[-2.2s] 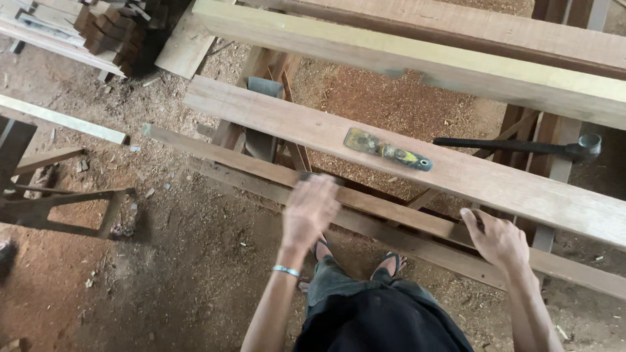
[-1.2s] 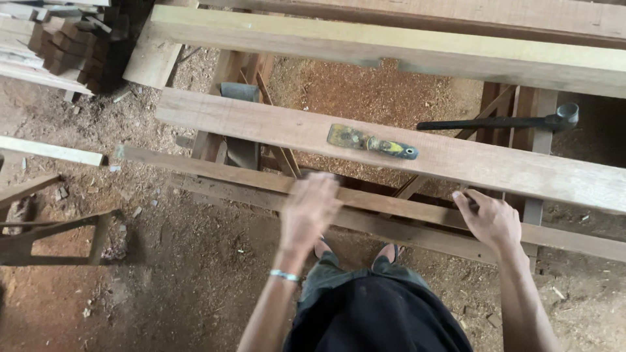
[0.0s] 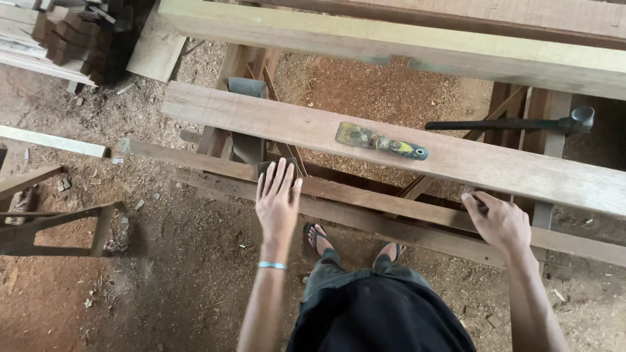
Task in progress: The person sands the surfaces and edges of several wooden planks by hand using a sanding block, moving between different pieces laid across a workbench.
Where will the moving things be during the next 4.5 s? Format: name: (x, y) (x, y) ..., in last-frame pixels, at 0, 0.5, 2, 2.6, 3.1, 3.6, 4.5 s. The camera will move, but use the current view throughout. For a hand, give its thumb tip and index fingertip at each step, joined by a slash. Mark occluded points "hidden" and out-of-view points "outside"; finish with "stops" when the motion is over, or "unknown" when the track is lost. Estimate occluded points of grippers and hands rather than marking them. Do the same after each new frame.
dark folded sandpaper: (272, 170) (267, 175) (312, 171) (297, 171) (256, 168) (218, 167) (243, 161)
long thin brown wooden strip: (386, 203) (385, 205) (381, 203) (383, 205) (383, 205) (382, 202) (355, 199)
left hand: (307, 181)/(300, 165) (295, 188)/(289, 168) (340, 184)/(330, 171) (318, 182)/(311, 166) (280, 173)/(269, 159) (248, 171)/(235, 157) (262, 181)/(255, 160)
right hand: (464, 198)/(475, 195) (463, 197)/(474, 194) (466, 200)/(475, 196) (463, 200)/(474, 196) (462, 199)/(472, 197) (467, 198)/(478, 194) (379, 181)/(397, 190)

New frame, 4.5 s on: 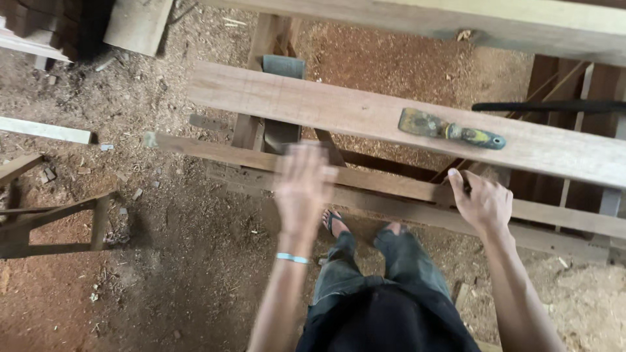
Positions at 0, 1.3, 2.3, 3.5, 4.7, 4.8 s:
dark folded sandpaper: (301, 151) (265, 134) (324, 153) (309, 158) (284, 149) (226, 143)
long thin brown wooden strip: (416, 189) (434, 188) (428, 176) (421, 178) stops
left hand: (325, 174)/(318, 150) (292, 138)/(287, 118) (345, 182)/(343, 155) (325, 187)/(327, 163) (304, 171)/(305, 152) (259, 156)/(249, 137)
right hand: (451, 171)/(462, 179) (460, 170)/(462, 175) (435, 151)/(445, 160) (426, 159)/(433, 163) (428, 158)/(438, 164) (428, 157)/(437, 159)

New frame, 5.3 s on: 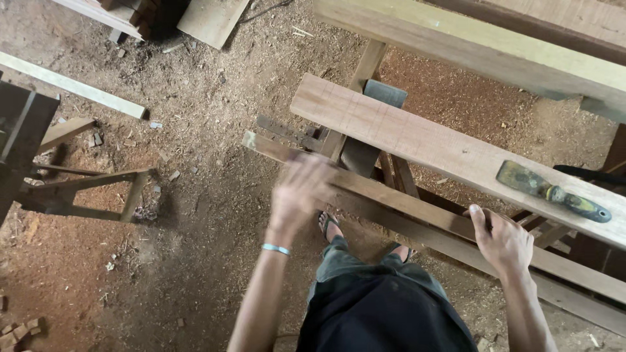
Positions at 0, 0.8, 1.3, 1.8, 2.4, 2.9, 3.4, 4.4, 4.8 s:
dark folded sandpaper: (307, 160) (279, 145) (245, 140) (275, 150) (364, 188) (383, 190) (349, 171) (294, 156) (385, 194)
left hand: (331, 184)/(334, 165) (314, 159)/(306, 142) (281, 152)/(278, 138) (298, 164)/(302, 155) (369, 216)/(374, 197) (394, 212)/(395, 194) (363, 195)/(371, 192) (309, 172)/(316, 154) (401, 221)/(400, 206)

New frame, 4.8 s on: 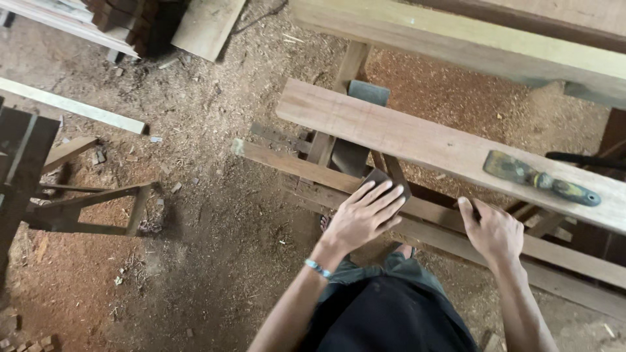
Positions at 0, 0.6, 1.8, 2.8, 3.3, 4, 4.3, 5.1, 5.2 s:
dark folded sandpaper: (381, 184) (366, 188) (365, 184) (398, 193) (389, 195) (514, 222) (442, 204) (539, 248) outside
long thin brown wooden strip: (450, 218) (449, 221) (450, 224) (460, 224) (460, 224) (462, 220) (490, 230) (500, 240) (503, 237)
left hand: (398, 210)/(397, 195) (375, 216)/(379, 195) (379, 209)/(379, 193) (391, 225)/(396, 218) (363, 214)/(381, 206) (354, 209)/(355, 172) (361, 211)/(361, 173) (446, 236)/(451, 197) (455, 236)/(456, 196)
right hand: (462, 200)/(470, 201) (462, 202)/(470, 200) (466, 202)/(466, 210) (399, 222)/(414, 191) (383, 232)/(398, 199) (495, 250)/(506, 231) (427, 236)/(442, 213) (555, 284)/(538, 249) outside

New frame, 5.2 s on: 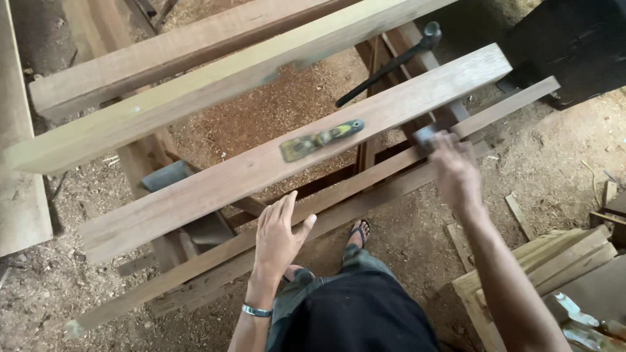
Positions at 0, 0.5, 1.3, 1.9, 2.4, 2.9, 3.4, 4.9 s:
dark folded sandpaper: (430, 137) (395, 160) (554, 80) (383, 167) (370, 178) (336, 185) (327, 190) (371, 165)
long thin brown wooden strip: (331, 195) (355, 187) (384, 179) (373, 182) (340, 198) (326, 205) (318, 209) (313, 212)
left hand: (313, 217)/(292, 191) (332, 205)/(307, 199) (341, 201)/(319, 202) (339, 213)/(306, 208) (328, 216)/(300, 211) (300, 219)/(299, 207) (299, 215)/(297, 207) (304, 213)/(301, 209)
right hand: (440, 150)/(434, 140) (416, 165)/(406, 156) (547, 96)/(541, 83) (395, 188)/(386, 173) (385, 204)/(373, 181) (333, 202)/(334, 188) (331, 214)/(322, 193) (380, 173)/(403, 181)

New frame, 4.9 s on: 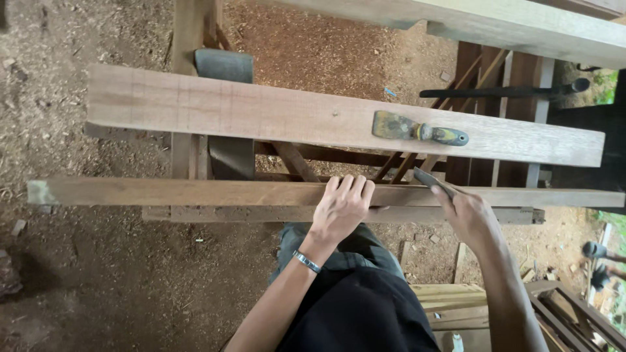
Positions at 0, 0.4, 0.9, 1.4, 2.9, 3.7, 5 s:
dark folded sandpaper: (430, 181) (446, 176) (451, 175) (447, 174) (380, 174) (370, 179) (362, 182)
long thin brown wooden strip: (367, 195) (364, 192) (359, 193) (364, 193) (352, 195) (345, 192) (344, 193)
left hand: (363, 193)/(363, 187) (379, 206)/(360, 181) (374, 207)/(353, 184) (377, 206)/(354, 184) (340, 209)/(314, 182) (342, 206)/(312, 187) (340, 204)/(313, 190)
right hand: (439, 195)/(448, 211) (444, 194)/(443, 180) (451, 200)/(449, 181) (457, 197)/(447, 184) (376, 185)/(378, 174) (360, 189)/(363, 179) (346, 196)/(349, 179)

